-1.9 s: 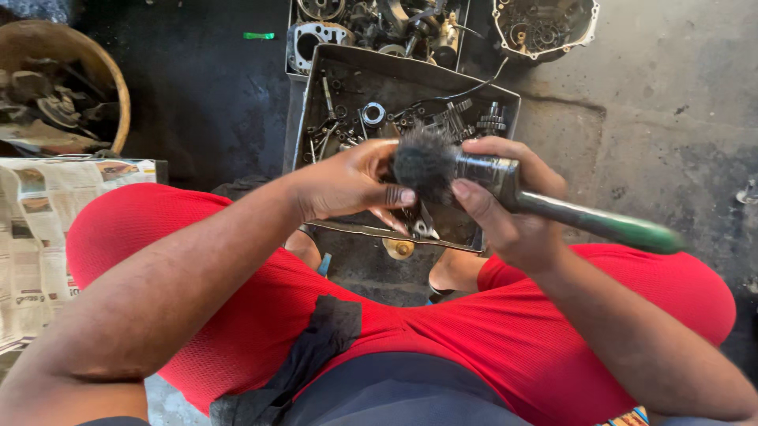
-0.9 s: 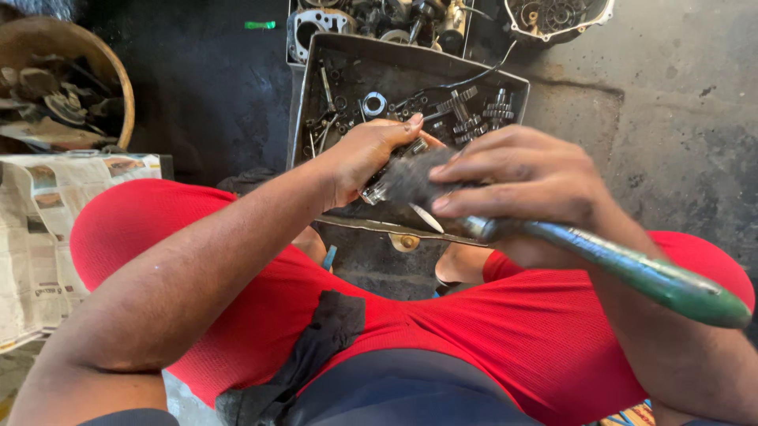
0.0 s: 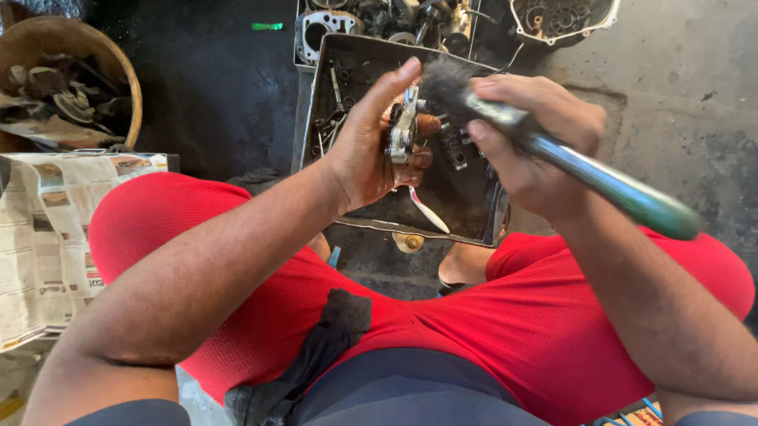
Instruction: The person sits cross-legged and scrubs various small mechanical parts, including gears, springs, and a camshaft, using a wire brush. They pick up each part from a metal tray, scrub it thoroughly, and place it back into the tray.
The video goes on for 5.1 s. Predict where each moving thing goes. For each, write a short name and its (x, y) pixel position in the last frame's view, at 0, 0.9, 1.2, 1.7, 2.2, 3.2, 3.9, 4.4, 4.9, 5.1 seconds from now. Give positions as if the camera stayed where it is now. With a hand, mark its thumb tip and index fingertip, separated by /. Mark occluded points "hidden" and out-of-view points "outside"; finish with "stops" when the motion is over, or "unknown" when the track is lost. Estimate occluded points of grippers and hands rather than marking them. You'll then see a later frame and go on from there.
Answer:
green-handled brush: (545, 144) (538, 164) (543, 146) (594, 101) (591, 127) (566, 159) (426, 286) (422, 286) (419, 287) (423, 265)
silver oil pump housing: (404, 124) (362, 122) (369, 138) (408, 189) (477, 193) (485, 192) stops
left hand: (412, 63)/(428, 89) (359, 110)/(412, 81) (373, 139)/(452, 59) (429, 151)/(416, 153) (465, 203)/(483, 164) (391, 102)/(376, 107) outside unknown
right hand: (474, 137)/(487, 102) (468, 144)/(474, 118) (467, 130)/(478, 96) (530, 99)/(537, 68) (536, 119)/(544, 90) (519, 153)/(525, 120) (444, 268)/(432, 247) (427, 266)/(428, 250) (435, 264)/(426, 244) (435, 248)/(420, 228)

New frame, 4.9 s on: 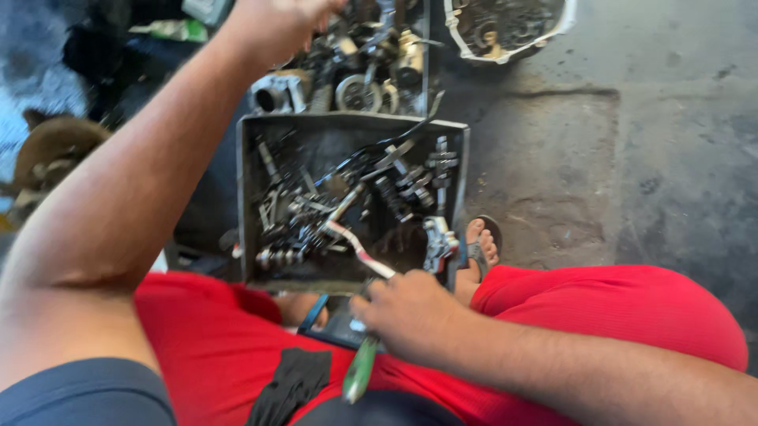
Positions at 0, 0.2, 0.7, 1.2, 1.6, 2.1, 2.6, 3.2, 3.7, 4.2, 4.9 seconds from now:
green-handled brush: (362, 361) (370, 334) (375, 294) (369, 304) (376, 313) (390, 292) (385, 230) (407, 218) (415, 238) (397, 232) (359, 235)
long steel shaft with gear: (340, 211) (340, 211) (340, 211) (340, 211) (340, 211) (348, 208) (328, 219) (300, 250) (297, 244) (307, 239) (301, 226)
small brownish metal plate: (338, 187) (338, 187) (338, 187) (340, 183) (327, 166) (312, 146) stops
left hand: (337, 21)/(339, 19) (274, 163)/(276, 154) (281, 191)/(269, 183) (340, 197)/(328, 178) (325, 160)/(307, 125) (339, 230)/(334, 212) (339, 227)/(349, 218) (275, 189)/(350, 227) (326, 247)/(324, 236) (310, 248)/(317, 237) (299, 237)/(303, 211)
right hand: (381, 331)/(370, 311) (381, 314)/(365, 292) (378, 297)/(367, 276) (377, 302)/(369, 283) (387, 306)/(375, 289) (399, 296)/(376, 274) (378, 245)/(362, 221) (358, 225)/(339, 202) (355, 246)/(338, 220) (364, 253)/(341, 235) (329, 260)/(311, 240)

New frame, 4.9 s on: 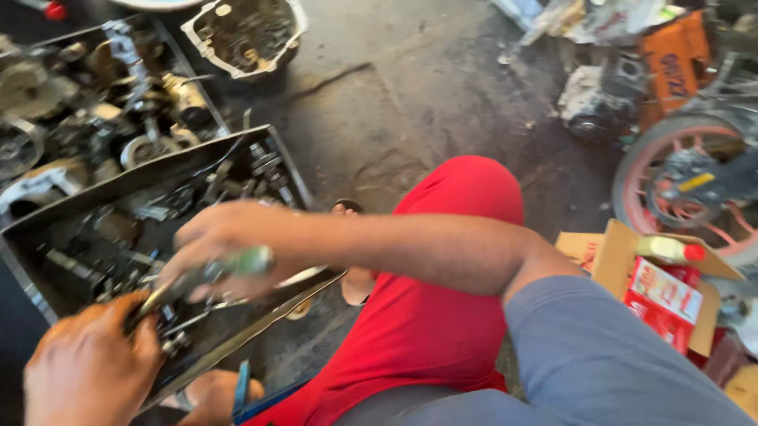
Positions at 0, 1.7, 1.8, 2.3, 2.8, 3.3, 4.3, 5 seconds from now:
green-handled brush: (219, 267) (210, 259) (214, 260) (244, 265) (232, 295) (265, 335) (239, 270) (242, 202)
long steel shaft with gear: (148, 304) hidden hidden (120, 292) (110, 285) (121, 285) (124, 280) (131, 287)
right hand: (202, 311)/(166, 303) (241, 258)/(224, 252) (230, 258)/(199, 242) (176, 322)/(132, 318) (187, 323)/(139, 325) (229, 328)/(179, 336) (184, 290)/(150, 280) (213, 226)/(188, 215)

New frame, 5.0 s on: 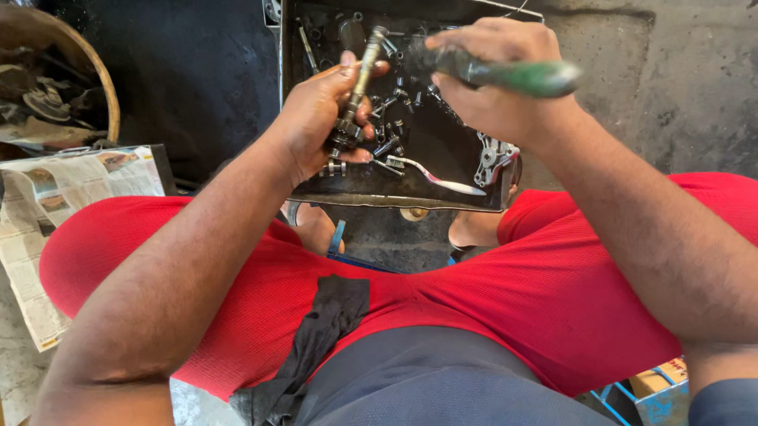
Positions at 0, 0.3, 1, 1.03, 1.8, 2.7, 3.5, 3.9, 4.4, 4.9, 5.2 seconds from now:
green-handled brush: (491, 73) (444, 151) (483, 169) (476, 161) (462, 124) (403, 250) (532, 200) (481, 180) (422, 155) (493, 152) (462, 176)
long steel shaft with gear: (359, 92) (337, 85) (382, 80) (379, 82) (366, 99) (469, 94) (470, 88) stops
short camshaft: (332, 169) (332, 169) (332, 169) (332, 169) (332, 169) (332, 169) (332, 169) (322, 158) (310, 145) (329, 158) (312, 150)
left hand: (352, 64)/(382, 67) (333, 68)/(353, 71) (362, 30)/(433, 53) (361, 34)/(433, 60) (368, 52)/(377, 106) (465, 126)/(461, 95) (329, 83)/(329, 63) (329, 165)/(331, 153) (365, 147)/(354, 94) (338, 116)/(377, 125) (308, 109)/(379, 125)
right hand: (447, 81)/(439, 56) (427, 155)/(418, 133) (415, 158)/(401, 133) (415, 158)/(399, 134) (435, 134)/(411, 110) (418, 223)/(404, 207) (518, 197)/(473, 158) (463, 193)/(443, 161) (413, 168)/(403, 140) (432, 149)/(431, 113) (404, 188)/(390, 163)

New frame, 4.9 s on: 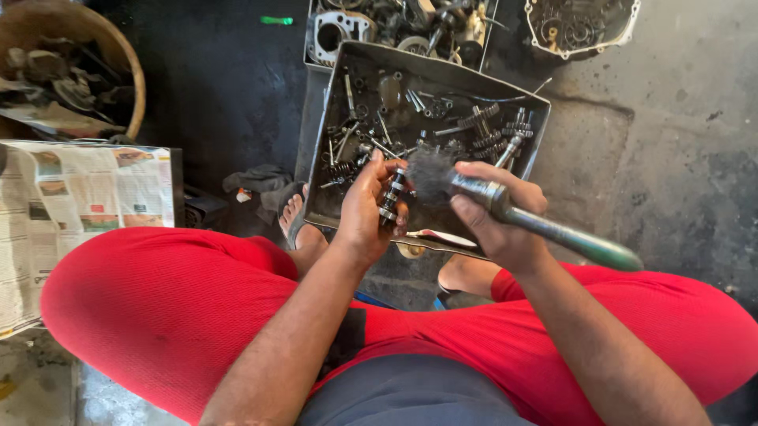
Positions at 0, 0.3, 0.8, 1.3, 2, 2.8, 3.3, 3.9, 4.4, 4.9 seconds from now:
green-handled brush: (509, 211) (480, 226) (459, 228) (484, 198) (475, 200) (499, 209) (471, 204) (467, 204) (473, 205) (494, 222)
short camshaft: (392, 198) (386, 192) (380, 173) (370, 184) (365, 192) (379, 183) (373, 182) (373, 179) (383, 167) (387, 165)
left hand: (372, 156)/(403, 170) (348, 147)/(406, 170) (348, 133)/(408, 157) (351, 129)/(401, 147) (377, 145)/(392, 149) (384, 139)/(404, 148) (375, 138)/(398, 157) (376, 137)/(398, 158) (423, 174)/(413, 149) (414, 201)/(417, 188)
right hand: (458, 200)/(462, 171) (426, 229)/(420, 206) (423, 215)/(421, 195) (428, 201)/(416, 174) (441, 199)/(438, 177) (439, 194)/(440, 172) (436, 195)/(435, 171) (428, 197)/(425, 173) (447, 204)/(443, 185) (446, 215)/(444, 188)

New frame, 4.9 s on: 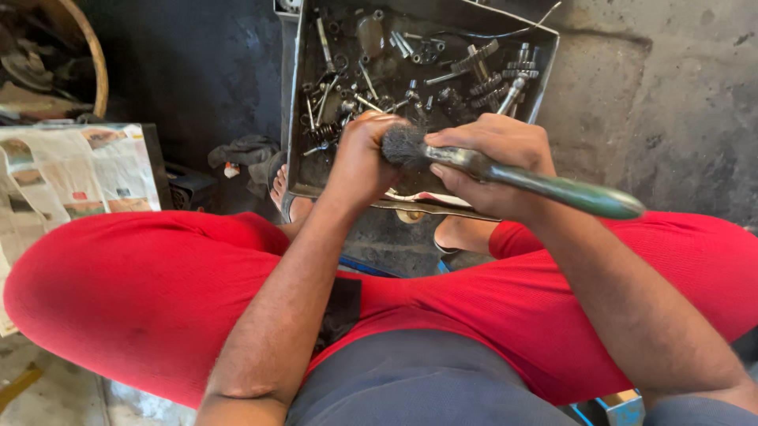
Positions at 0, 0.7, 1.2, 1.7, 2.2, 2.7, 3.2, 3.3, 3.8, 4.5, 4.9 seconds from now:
green-handled brush: (497, 173) (487, 134) (478, 125) (473, 130) (491, 163) (498, 160) (440, 192) (438, 193) (465, 170) (553, 133) (508, 151)
short camshaft: (370, 113) (372, 114) (378, 114) (402, 159) (386, 118) (357, 128) (346, 126) (346, 127) (352, 134) (445, 157) (464, 169)
left hand: (409, 157)/(412, 142) (388, 125)/(387, 124) (398, 113)/(383, 98) (373, 96)/(420, 119) (368, 70)/(401, 109) (336, 86)/(373, 105) (316, 90)/(355, 103) (315, 102)/(351, 110) (321, 84)/(355, 101) (453, 166)/(439, 145) (372, 129)/(363, 101)
right hand: (444, 169)/(440, 138) (450, 134)/(444, 101) (445, 137)/(439, 114) (428, 138)/(426, 107) (431, 161)/(426, 133) (423, 159)/(411, 134) (404, 181)/(391, 160) (415, 189)/(390, 165) (418, 163)/(409, 140) (505, 117)/(515, 85) (471, 138)/(470, 108)

